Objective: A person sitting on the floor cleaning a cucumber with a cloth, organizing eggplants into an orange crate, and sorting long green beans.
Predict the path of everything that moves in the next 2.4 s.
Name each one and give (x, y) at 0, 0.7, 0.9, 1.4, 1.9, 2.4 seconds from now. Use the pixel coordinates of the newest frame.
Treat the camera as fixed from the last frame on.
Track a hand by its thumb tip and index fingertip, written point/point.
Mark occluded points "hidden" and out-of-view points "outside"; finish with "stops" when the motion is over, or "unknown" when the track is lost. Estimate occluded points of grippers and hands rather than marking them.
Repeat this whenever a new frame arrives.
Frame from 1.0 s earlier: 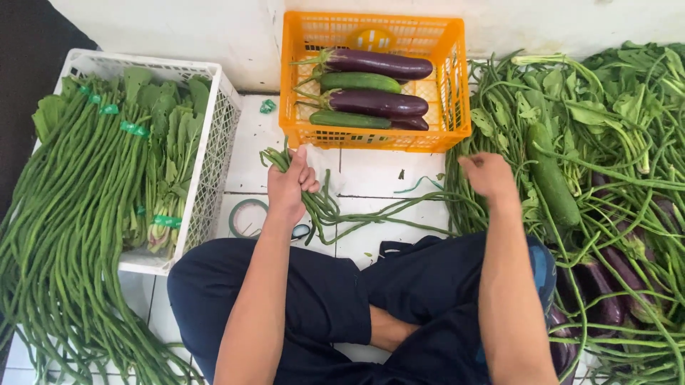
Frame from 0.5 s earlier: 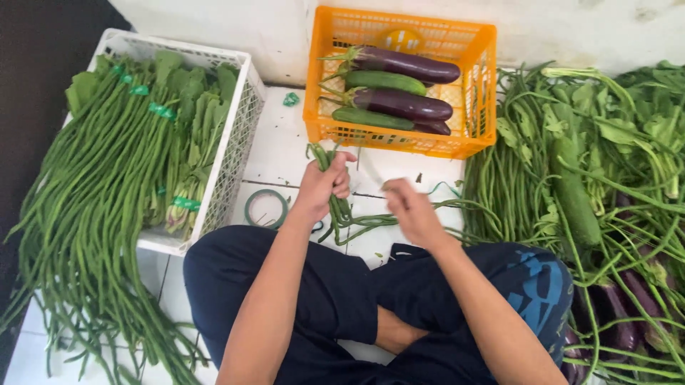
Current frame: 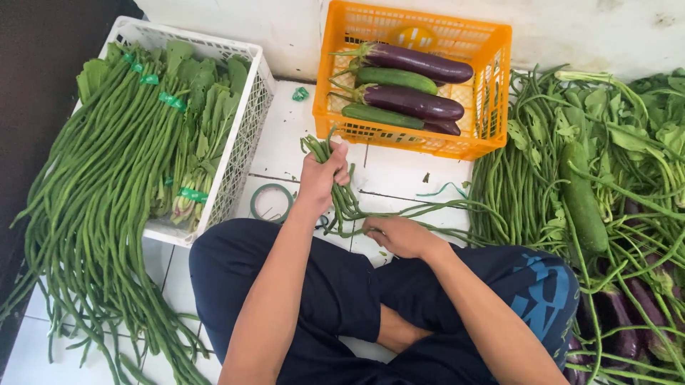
bunch of long green beans: (342, 197) (342, 200) (344, 201) (346, 203) (354, 206) (349, 195)
left hand: (343, 142)/(343, 155) (347, 142)/(350, 158) (356, 148)/(356, 163) (372, 166)/(368, 165) (384, 179)/(384, 186) (350, 147)/(351, 156)
right hand: (371, 229)/(368, 234) (359, 235)/(351, 207) (357, 223)/(350, 205) (404, 183)/(396, 167) (354, 205)/(385, 197) (356, 205)/(352, 189)

